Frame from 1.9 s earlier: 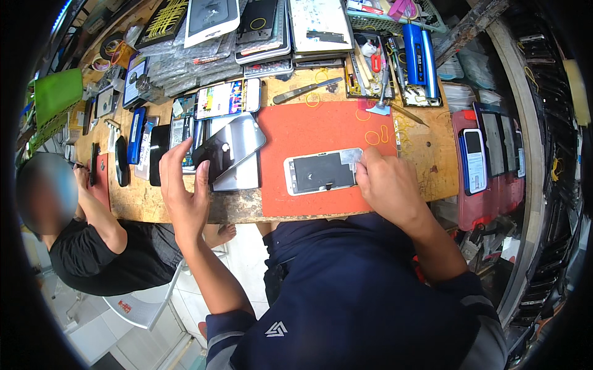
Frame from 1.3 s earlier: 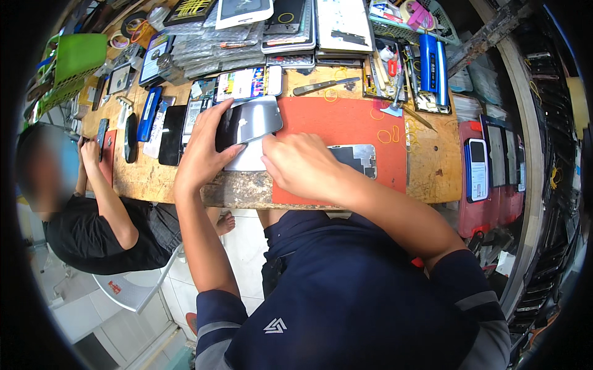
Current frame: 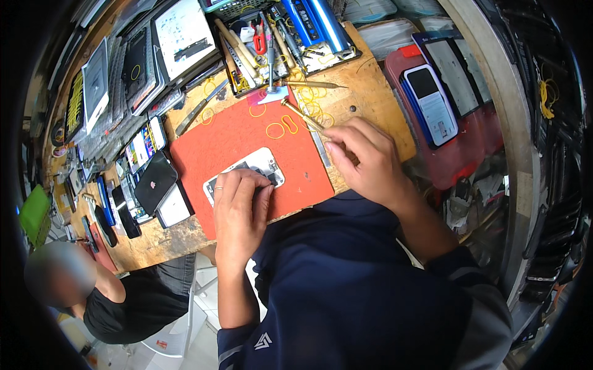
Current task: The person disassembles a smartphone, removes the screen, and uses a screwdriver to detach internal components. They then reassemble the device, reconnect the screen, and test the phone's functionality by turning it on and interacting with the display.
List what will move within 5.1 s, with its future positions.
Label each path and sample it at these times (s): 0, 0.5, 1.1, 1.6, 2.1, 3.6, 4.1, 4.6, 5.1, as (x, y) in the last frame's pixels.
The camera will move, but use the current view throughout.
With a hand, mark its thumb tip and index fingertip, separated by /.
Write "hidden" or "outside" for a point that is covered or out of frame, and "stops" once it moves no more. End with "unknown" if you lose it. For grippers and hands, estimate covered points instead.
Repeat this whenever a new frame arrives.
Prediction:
left hand: (267, 190)/(263, 185) (272, 196)/(264, 180) (269, 182)/(267, 173) (268, 179)/(263, 172) (268, 180)/(265, 170) (270, 178)/(268, 172) (276, 187)/(268, 175) (270, 181)/(267, 176) (268, 179)/(264, 176)
right hand: (328, 148)/(329, 136) (299, 188)/(296, 181) (296, 190)/(296, 184) (277, 189)/(284, 177) (288, 186)/(289, 184) (296, 184)/(288, 174) (293, 185)/(291, 177) (290, 184)/(285, 175) (291, 185)/(293, 180)

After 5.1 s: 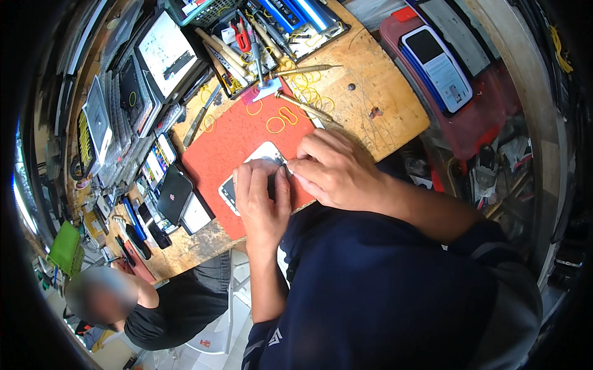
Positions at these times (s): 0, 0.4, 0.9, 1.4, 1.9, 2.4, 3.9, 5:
left hand: (279, 172)/(275, 171) (280, 181)/(269, 169) (276, 178)/(274, 170) (274, 177)/(271, 165) (270, 179)/(270, 167) (266, 179)/(269, 165) (169, 216)/(176, 213) (95, 194)/(95, 207)
right hand: (303, 175)/(304, 170) (302, 176)/(304, 170) (303, 174)/(294, 165) (301, 176)/(294, 166) (303, 177)/(301, 171) (299, 177)/(292, 166) (329, 152)/(318, 148) (316, 168)/(311, 161)

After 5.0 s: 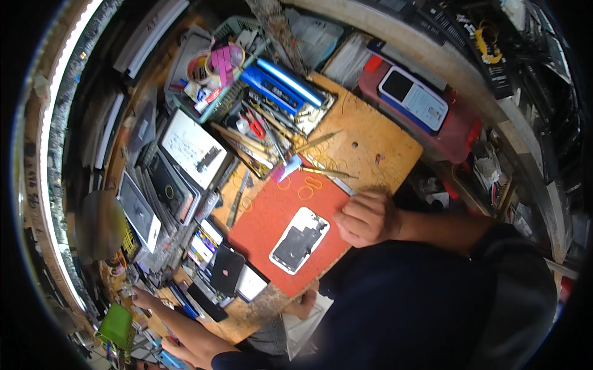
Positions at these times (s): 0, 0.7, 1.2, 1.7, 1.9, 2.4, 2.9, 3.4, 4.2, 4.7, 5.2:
thin metal knife: (238, 197) (238, 197) (238, 197) (238, 197) (238, 197) (238, 197) (238, 197) (279, 235) (356, 233) stops
clear needle-tip squeeze bottle: hidden (327, 291) (318, 282) (226, 320) (173, 305) (170, 287) hidden hidden hidden hidden hidden
left hand: (131, 282)/(132, 293) (334, 286)/(312, 285) (326, 274)/(307, 270) (226, 320)/(211, 325) (171, 307)/(163, 313) (169, 278)/(161, 286) (235, 245)/(237, 241) (277, 237)/(260, 222) (316, 233)/(312, 230) stops
right hand: (345, 218)/(340, 214) (342, 219)/(340, 218) (341, 220)/(341, 216) (345, 211)/(339, 210) (346, 211)/(339, 209) (342, 214)/(340, 214) (322, 179)/(319, 173) (343, 228)/(332, 204) (371, 244)/(361, 235) (366, 245)/(353, 234) (369, 247)/(353, 234)

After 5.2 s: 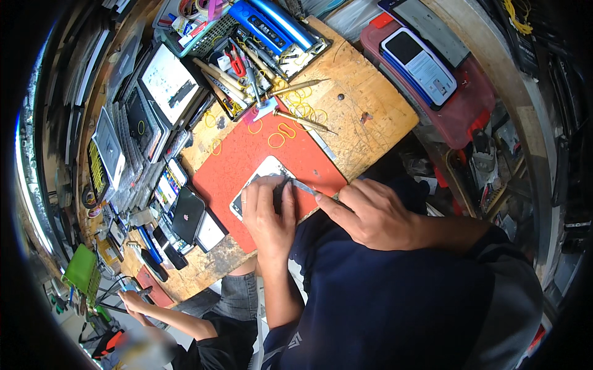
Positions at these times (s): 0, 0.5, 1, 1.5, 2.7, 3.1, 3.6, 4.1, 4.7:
left hand: (285, 187)/(280, 183) (286, 187)/(282, 184) (283, 186)/(280, 185) (282, 186)/(278, 184) (282, 189)/(274, 177) (280, 189)/(274, 181) (273, 184)/(270, 179) (278, 184)/(274, 178) (279, 183)/(275, 178)

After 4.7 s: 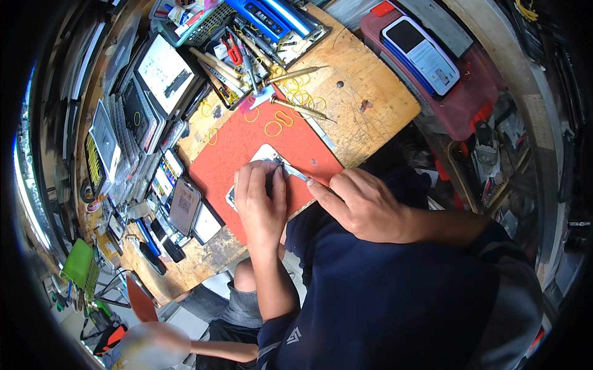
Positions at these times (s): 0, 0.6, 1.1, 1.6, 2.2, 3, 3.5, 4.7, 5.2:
thin metal knife: (314, 183) (312, 186) (316, 187) (321, 177) (310, 174) (309, 166) stops
right hand: (329, 200)/(313, 180) (330, 204)/(313, 183) (334, 204)/(315, 184) (334, 193)/(322, 172) (321, 181)/(308, 166) (316, 172)/(308, 160) (322, 171)/(312, 159) (325, 174)/(312, 158) (319, 180)/(308, 162)

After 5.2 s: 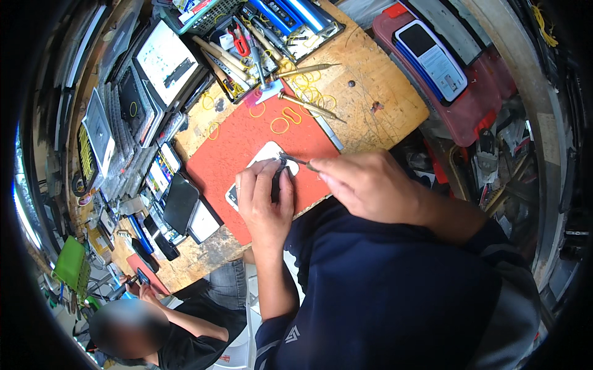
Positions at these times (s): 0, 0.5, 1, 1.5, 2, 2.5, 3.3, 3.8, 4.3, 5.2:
thin metal knife: (317, 169) (319, 158) (319, 158) (319, 157) (318, 154) (318, 154) (318, 154) (311, 174) (319, 160) (327, 156)
right hand: (326, 180)/(315, 161) (329, 162)/(320, 151) (325, 200)/(316, 178) (330, 157)/(320, 150) (327, 151)/(318, 146) (322, 206)/(313, 180) (324, 151)/(316, 150) (324, 191)/(312, 167) (326, 157)/(318, 157) (337, 159)/(329, 152)

